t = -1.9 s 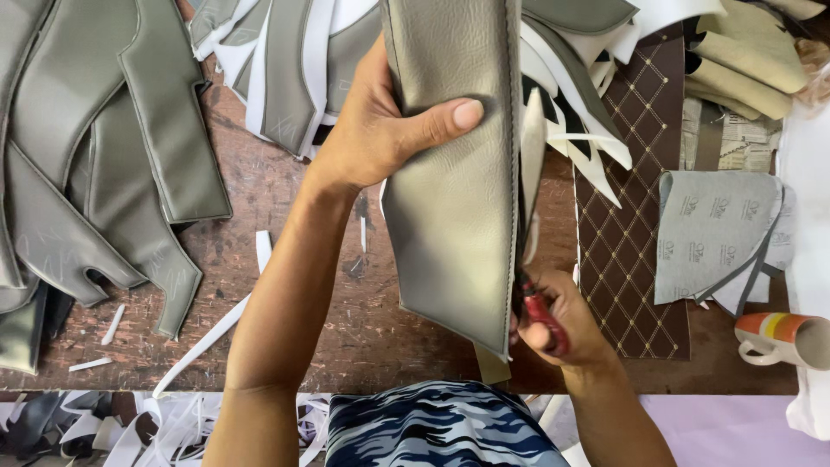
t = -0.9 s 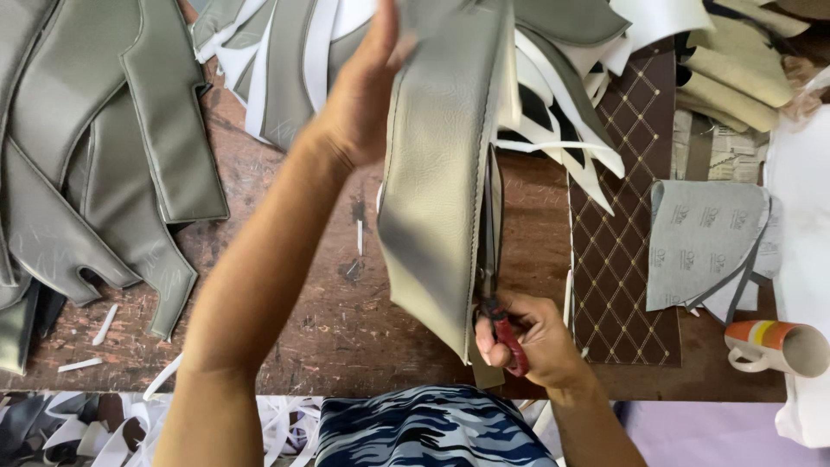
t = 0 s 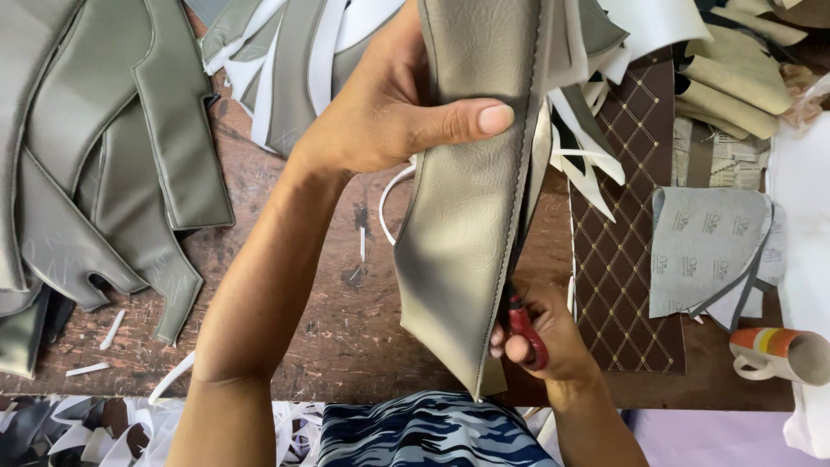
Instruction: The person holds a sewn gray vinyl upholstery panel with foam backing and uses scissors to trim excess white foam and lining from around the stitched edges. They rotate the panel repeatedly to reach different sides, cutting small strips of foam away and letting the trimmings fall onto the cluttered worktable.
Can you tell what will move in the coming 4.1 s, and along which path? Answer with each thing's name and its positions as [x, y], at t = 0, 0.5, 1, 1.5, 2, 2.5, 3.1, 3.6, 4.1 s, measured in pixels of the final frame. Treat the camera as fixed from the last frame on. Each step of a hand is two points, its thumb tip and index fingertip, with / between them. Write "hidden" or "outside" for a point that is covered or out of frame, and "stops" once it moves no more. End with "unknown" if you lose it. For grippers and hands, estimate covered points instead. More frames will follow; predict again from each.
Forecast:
red-handled scissors: [514, 279] [515, 271] [518, 259] [517, 277] [513, 281] [511, 260] [510, 254] [515, 230] [519, 236]
long angular gray vinyl panel: [473, 162] [483, 160] [474, 159] [465, 141] [472, 128] [477, 108] [489, 84] [496, 65] [495, 69]
thin looped white foam strip: [385, 205] [385, 218] [390, 231] [383, 214] [378, 214] [392, 245] [393, 246] [396, 249] [404, 251]
left hand: [496, 126]/[488, 5] [496, 171]/[504, 50] [510, 161]/[509, 80] outside [481, 5]/outside [491, 52]/[469, 3] [482, 67]/outside [510, 80]/outside [506, 98]/[467, 6]
right hand: [523, 356]/[494, 309] [521, 338]/[494, 284] [486, 315]/[493, 275] [515, 364]/[482, 302] [512, 357]/[491, 311] [522, 340]/[485, 280] [508, 334]/[481, 272] [519, 328]/[493, 258] [526, 331]/[482, 262]

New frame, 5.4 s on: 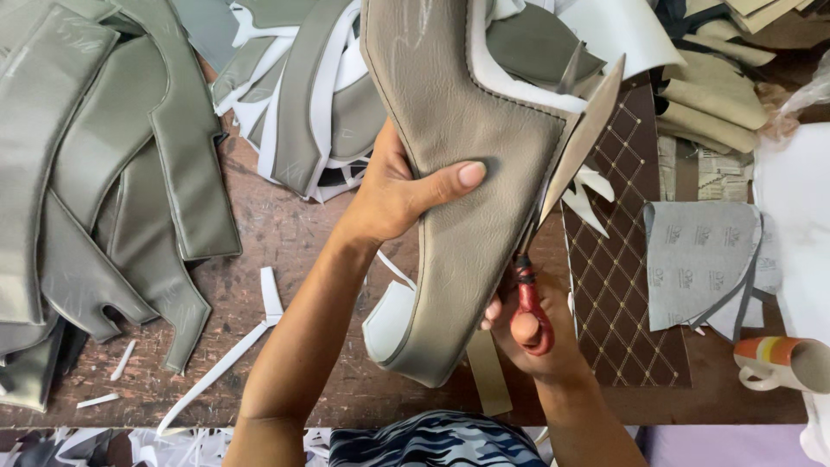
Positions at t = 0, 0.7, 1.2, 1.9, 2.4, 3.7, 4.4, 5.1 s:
red-handled scissors: [525, 241] [506, 301] [505, 302] [498, 288] [494, 294] [515, 278] [536, 170] [526, 179]
long angular gray vinyl panel: [469, 175] [403, 166] [425, 187] [441, 184] [434, 198] [451, 203] [499, 235] [482, 243]
thin looped white foam strip: [393, 266] [416, 309] stops
left hand: [475, 173]/[465, 104] [389, 202]/[419, 105] [408, 239]/[450, 159] [431, 229]/[475, 138] [463, 167]/[468, 38] [463, 178]/[482, 94] [484, 183]/[465, 113] [470, 208]/[459, 146]
right hand: [526, 312]/[490, 277] [568, 384]/[491, 333] [548, 387]/[491, 331] [537, 372]/[482, 321] [507, 376]/[479, 314] [534, 346]/[498, 303] [539, 310]/[504, 249] [513, 312]/[502, 285]

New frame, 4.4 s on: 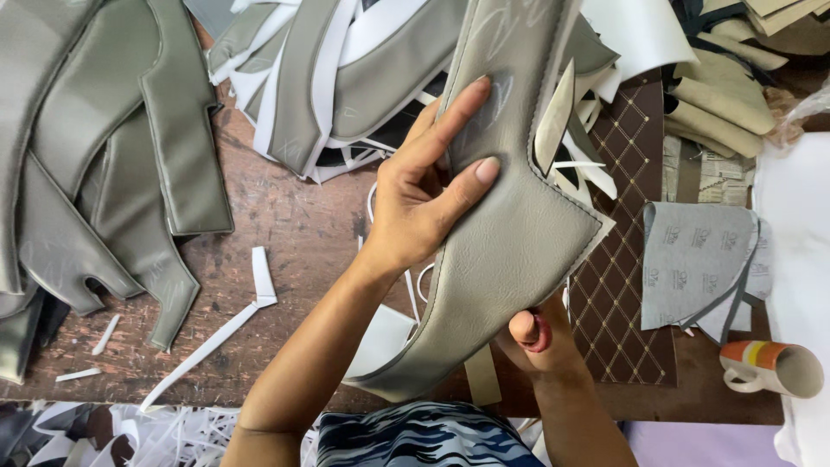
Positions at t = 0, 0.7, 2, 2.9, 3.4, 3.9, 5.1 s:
red-handled scissors: [545, 162] [531, 171] [515, 213] [491, 220] [490, 218] [540, 247] [552, 264]
long angular gray vinyl panel: [508, 227] [478, 232] [462, 256] [447, 281] [249, 224] [145, 194] [145, 194]
long curved white foam strip: hidden hidden [561, 164] [398, 173] [398, 173] [398, 173] [436, 184]
thin looped white foam strip: [421, 279] [421, 279] [421, 279] [421, 279] [421, 279] [421, 279] [451, 306]
left hand: [493, 172]/[479, 97] [477, 198]/[469, 132] [483, 188]/[486, 109] [435, 215]/[435, 141] unknown
right hand: [538, 305]/[505, 241] [509, 306]/[500, 278] [502, 313]/[494, 269] [495, 295]/[474, 262] [506, 285]/[474, 256] [518, 293]/[526, 270] [522, 300]/[551, 274]

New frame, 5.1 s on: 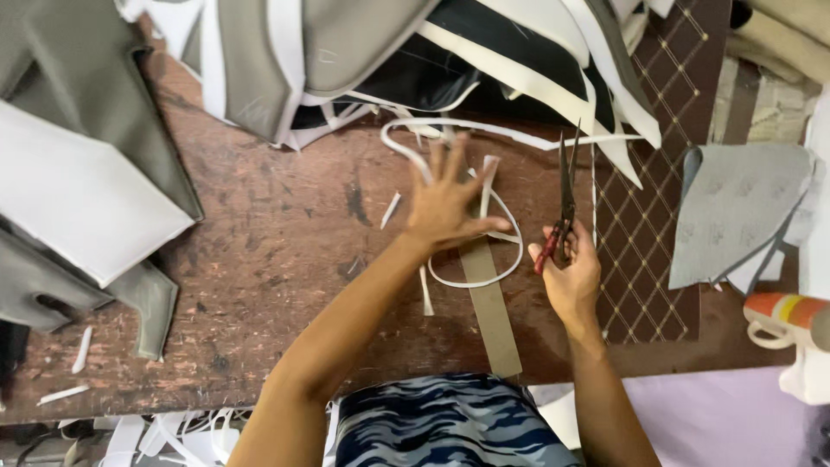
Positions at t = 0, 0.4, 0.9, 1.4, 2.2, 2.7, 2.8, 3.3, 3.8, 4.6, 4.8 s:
red-handled scissors: [567, 208] [568, 214] [478, 216] [567, 183] [561, 238] [551, 225] [535, 234] [561, 184] [550, 213] [558, 195] [568, 200]
curved gray vinyl panel with white foam edge: [363, 36] [363, 36] [363, 36] [363, 36] outside [589, 3] [581, 136] [534, 189] [295, 22] [306, 23] [325, 62]
flat tan strip: [485, 285] [485, 285] [476, 254] [538, 174] [557, 202] stops
long curved white foam strip: [434, 123] [445, 151] [111, 406] hidden hidden hidden hidden hidden hidden hidden hidden
left hand: [504, 230]/[492, 159] [444, 227]/[472, 203] [108, 433]/[83, 422] [341, 227]/[336, 202] [417, 51]/outside [484, 149]/[493, 95] [513, 208]/[513, 167] [477, 241]/[484, 211] outside [236, 1]/outside [240, 5]/outside
right hand: [533, 248]/[564, 219] [528, 249]/[562, 220] [463, 258]/[497, 222] [536, 218]/[575, 194] [524, 278]/[546, 251] [518, 263]/[531, 229] [512, 244]/[518, 220] [518, 218]/[533, 186] [531, 289]/[517, 227] [551, 289]/[517, 215] [576, 312]/[541, 218]

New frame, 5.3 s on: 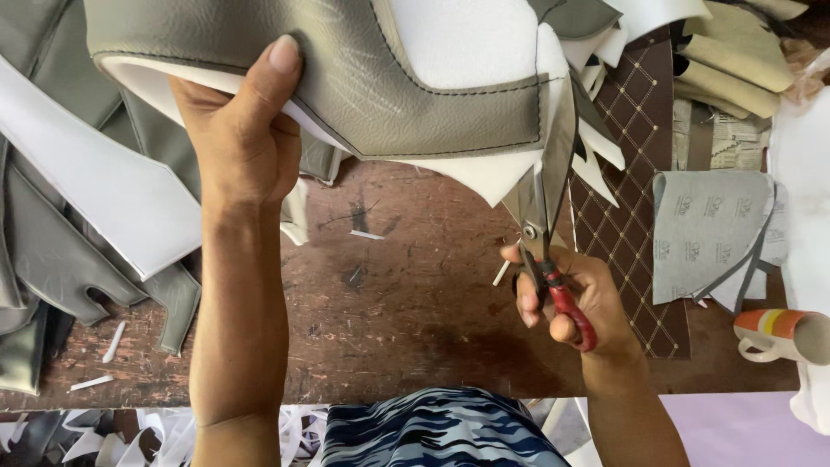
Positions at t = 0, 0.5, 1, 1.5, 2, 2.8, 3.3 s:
red-handled scissors: [532, 232] [528, 245] [525, 227] [524, 205] [481, 204] [501, 166] [521, 158]
curved gray vinyl panel with white foam edge: [331, 65] [333, 62] [333, 73] [349, 62] [379, 70] [392, 94] [399, 106]
left hand: [284, 58]/[260, 10] [286, 56]/outside [313, 86]/[296, 40] [314, 75]/[327, 60] [386, 123]/[393, 94] [423, 134]/[432, 143] [438, 158]/[425, 133]
right hand: [568, 334]/[512, 256] [567, 343]/[507, 273] [551, 329]/[501, 256] [515, 289]/[489, 232] [479, 306]/[446, 226] [504, 280]/[460, 185] [511, 263]/[472, 182]

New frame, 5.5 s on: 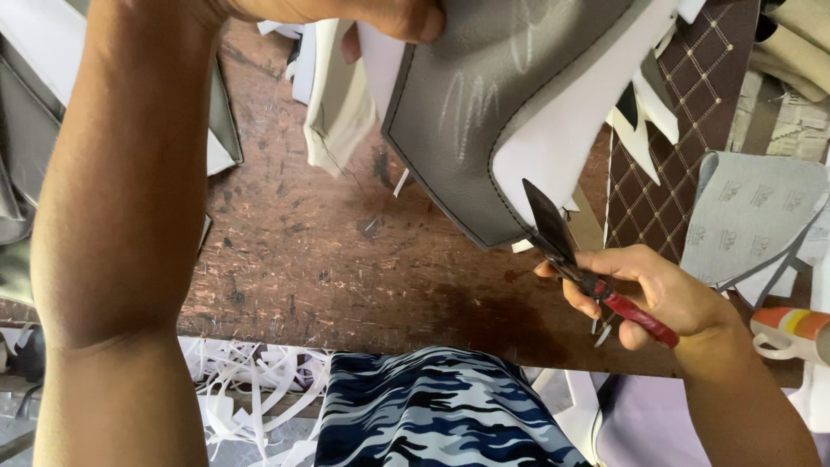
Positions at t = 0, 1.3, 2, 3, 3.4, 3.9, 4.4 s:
red-handled scissors: [565, 263] [544, 227] [539, 203] [556, 179] [534, 202] [533, 216] [511, 267]
curved gray vinyl panel with white foam edge: [499, 84] hidden [515, 5] [489, 75] [474, 87] [459, 135] [431, 155]
right hand: [611, 346]/[543, 269] [553, 278]/[522, 234] [559, 274]/[507, 202] [579, 298]/[506, 239] [534, 317]/[521, 238] [551, 326]/[504, 254] [548, 344]/[495, 296]

